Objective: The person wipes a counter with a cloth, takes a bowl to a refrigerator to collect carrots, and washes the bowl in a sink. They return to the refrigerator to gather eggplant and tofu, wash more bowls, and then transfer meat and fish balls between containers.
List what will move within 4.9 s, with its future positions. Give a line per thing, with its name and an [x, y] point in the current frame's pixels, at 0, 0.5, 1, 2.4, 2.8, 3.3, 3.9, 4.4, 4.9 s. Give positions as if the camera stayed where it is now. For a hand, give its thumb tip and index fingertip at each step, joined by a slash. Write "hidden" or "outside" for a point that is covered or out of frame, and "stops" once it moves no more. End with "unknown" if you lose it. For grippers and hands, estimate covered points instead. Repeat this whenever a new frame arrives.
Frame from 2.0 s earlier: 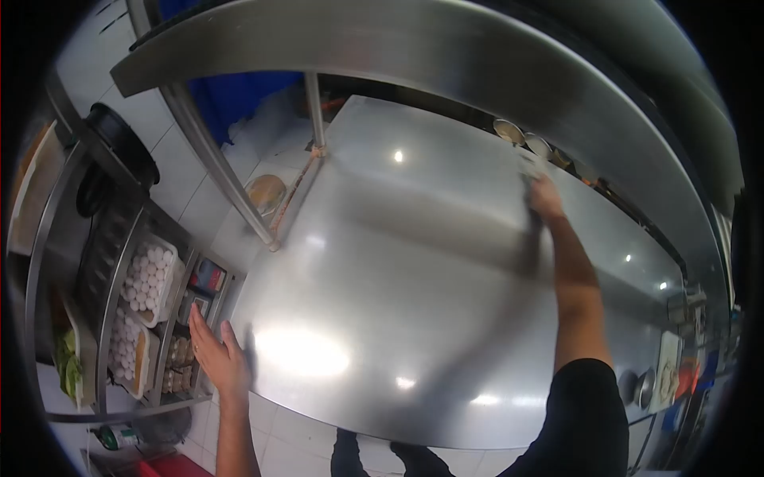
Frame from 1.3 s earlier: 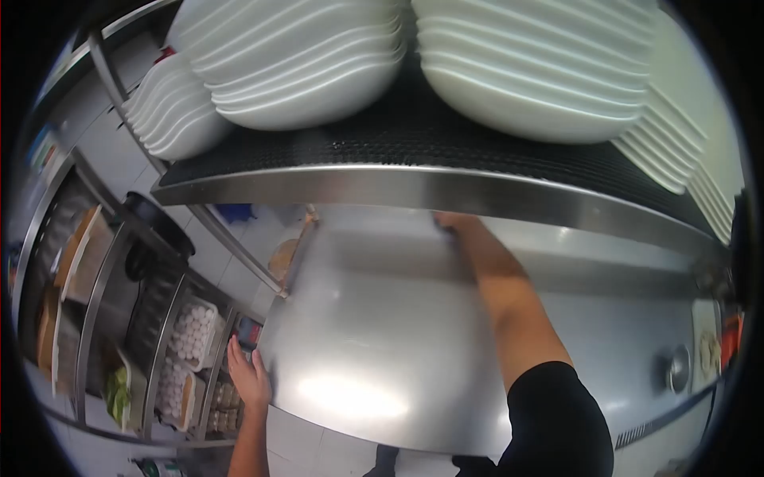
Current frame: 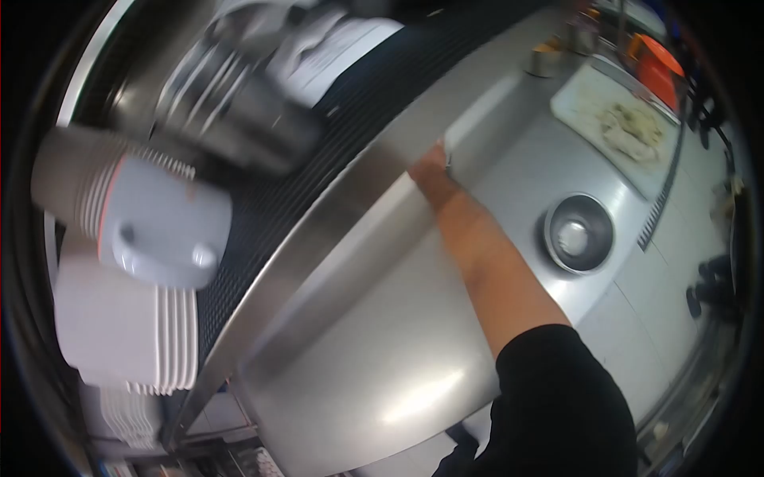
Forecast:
white wiping cloth: hidden [398, 316] [570, 154] [589, 149] [598, 180] [644, 149] [644, 149] hidden hidden
small steel bowl: [579, 233] [579, 233] [538, 171] [535, 168] [569, 119] [651, 75] hidden hidden hidden

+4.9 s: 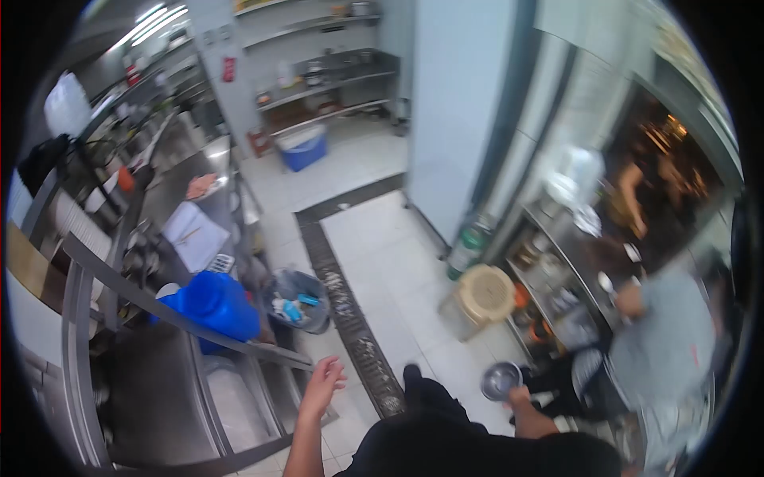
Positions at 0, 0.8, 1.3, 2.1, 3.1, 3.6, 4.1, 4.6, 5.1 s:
small steel bowl: [501, 382] [370, 156] [397, 145] [348, 73] hidden hidden hidden hidden hidden
steel mixing bowl: hidden [263, 98] [263, 98] [263, 98] [295, 81] [345, 96] [384, 95] [374, 95] [358, 87]
glass refrigerator door: hidden hidden [430, 72] [430, 72] [430, 72] [430, 72] [488, 76] [507, 62] [437, 36]
handful of carrot slices: hidden [264, 99] [264, 99] [264, 99] [295, 82] [347, 97] [385, 96] [377, 95] [360, 87]
left hand: [339, 366]/[338, 359] [309, 192]/[299, 197] [318, 104]/[313, 105] [272, 97]/[265, 105] [299, 82]/[298, 86] [369, 59]/[371, 56] [485, 33]/[494, 38] [477, 27]/[480, 33] [402, 12]/[407, 1]
right hand: [503, 401]/[508, 398] [378, 154]/[379, 158] [398, 146]/[398, 151] [351, 73]/[352, 76] [313, 65]/[310, 71] [343, 91]/[344, 98] [379, 92]/[379, 99] [370, 89]/[369, 97] [355, 84]/[354, 91]

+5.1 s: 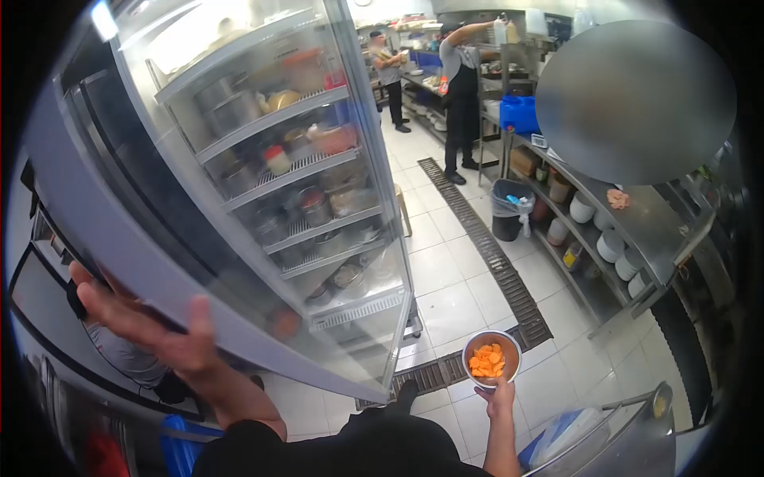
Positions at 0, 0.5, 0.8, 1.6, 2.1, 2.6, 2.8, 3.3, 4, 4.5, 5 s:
steel mixing bowl: [492, 359] [548, 404] [492, 412] [259, 257] [230, 220] [220, 201] [220, 202] [225, 208] [243, 215] [256, 226] [274, 259]
glass refrigerator door: [251, 227] [455, 182] [294, 168] stops
handful of carrot slices: [487, 359] [540, 400] [483, 408] [262, 269] [233, 222] [224, 164] [229, 166] [236, 171] stops
handful of carrot slices: hidden hidden hidden hidden [237, 234] [228, 211] [228, 212] [231, 217] [247, 225] [256, 234] [260, 265]
left hand: [188, 300]/[81, 277] [603, 277]/[678, 244] [460, 383]/[471, 316] [242, 259]/[260, 257] [215, 224]/[235, 220] [207, 204]/[229, 202] [207, 206]/[229, 203] [211, 210]/[231, 208] [228, 218]/[247, 215] [240, 226]/[258, 226] [255, 256]/[274, 258]
right hand: [498, 375]/[498, 366] [550, 429]/[551, 414] [516, 428]/[518, 408] [256, 277]/[255, 259] [232, 225]/[228, 216] [216, 167]/[224, 166] [224, 166]/[227, 156] [222, 191]/[223, 190] [238, 209]/[238, 205] [251, 224]/[252, 214] [251, 272]/[262, 269]

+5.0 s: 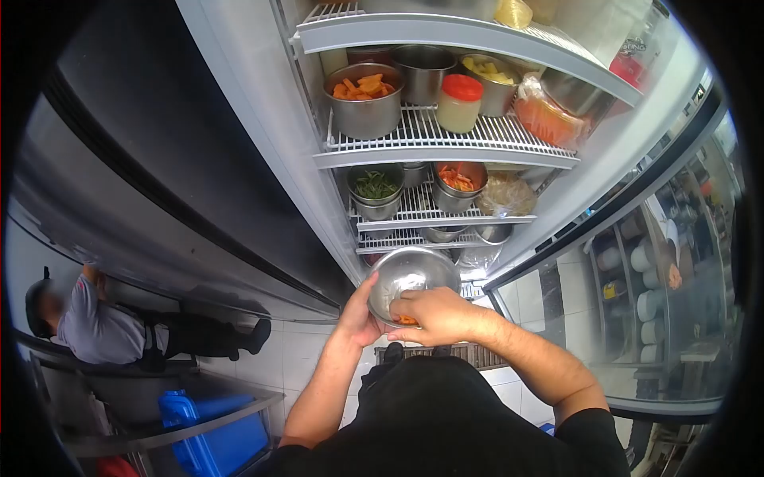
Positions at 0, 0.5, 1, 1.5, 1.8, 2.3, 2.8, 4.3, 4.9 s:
steel mixing bowl: [413, 290] [407, 296] [405, 300] [409, 305] [413, 292] [400, 315] hidden [465, 344] [454, 337]
handful of carrot slices: [407, 318] [406, 310] [392, 331] [403, 299] [390, 102] [347, 77] hidden hidden hidden
left hand: [375, 272]/[401, 275] [373, 285]/[398, 292] [366, 290]/[396, 295] [374, 293]/[399, 298] [374, 282]/[397, 280] [368, 306]/[387, 301] unknown
right hand: [394, 334]/[404, 319] [400, 324]/[403, 314] [384, 344]/[387, 326] [390, 311]/[397, 303] [366, 117]/[381, 109] [337, 86]/[347, 74] unknown

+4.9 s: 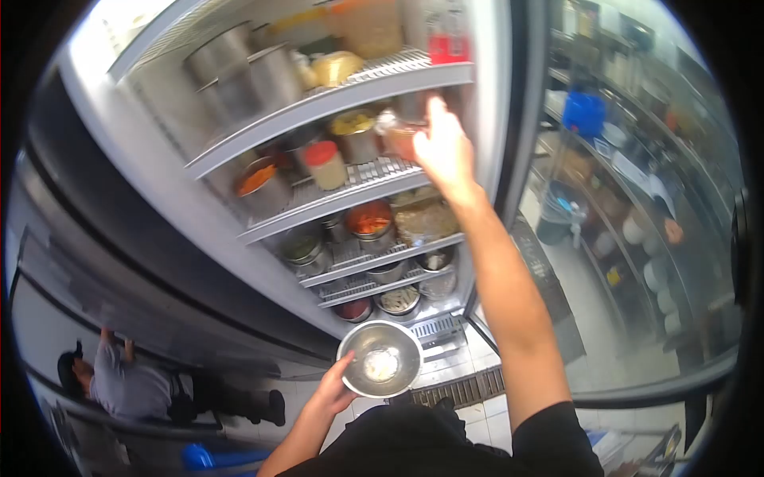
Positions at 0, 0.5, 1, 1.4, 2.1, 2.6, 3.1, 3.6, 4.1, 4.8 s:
steel mixing bowl: [380, 359] [389, 352] [353, 355] [362, 361] [371, 376] [355, 385] [289, 404] [298, 406] [327, 433] [400, 383]
glass refrigerator door: [615, 215] [615, 215] [615, 215] [657, 240] [616, 277] [608, 327] [489, 318] [393, 181] [352, 198] [352, 198]
left hand: [351, 353]/[369, 352] [362, 339]/[383, 335] [329, 349]/[354, 350] [333, 349]/[357, 350] [347, 357]/[367, 363] [331, 366]/[354, 372] [267, 396]/[287, 394] [276, 403]/[294, 399] [312, 420]/[329, 419] [384, 362]/[397, 372]
right hand: [426, 130]/[434, 97] [464, 343]/[467, 302] unknown

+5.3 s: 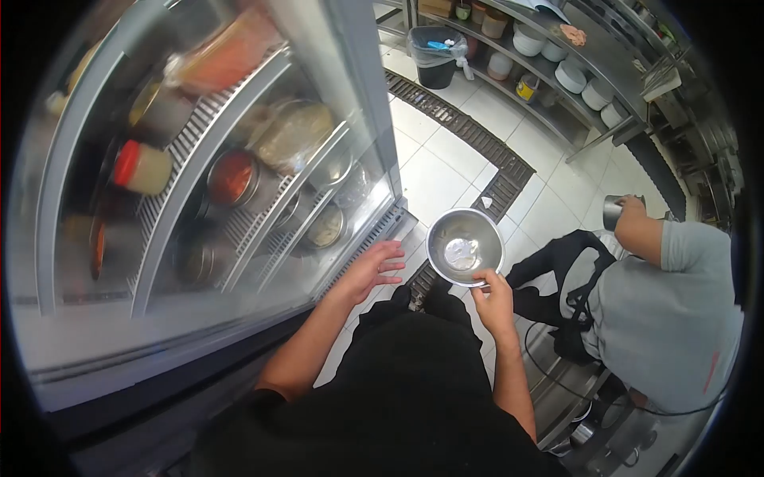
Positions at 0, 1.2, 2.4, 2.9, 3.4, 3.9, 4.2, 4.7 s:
steel mixing bowl: [464, 247] [610, 360] [624, 359] [636, 416] [609, 442] [622, 430] [614, 434] [613, 431]
left hand: [392, 246]/[399, 244] [465, 256]/[459, 253] [637, 344]/[624, 344] [646, 412]/[639, 404] [619, 437]/[619, 433] [625, 424]/[628, 422] [622, 434]/[624, 431] [618, 423]/[620, 418]
right hand: [474, 287]/[477, 276] [589, 377]/[595, 374] [612, 420]/[620, 423] [604, 441]/[607, 449] [619, 442]/[625, 441] [615, 434]/[609, 431] [611, 444]/[610, 443] [608, 436]/[603, 433]

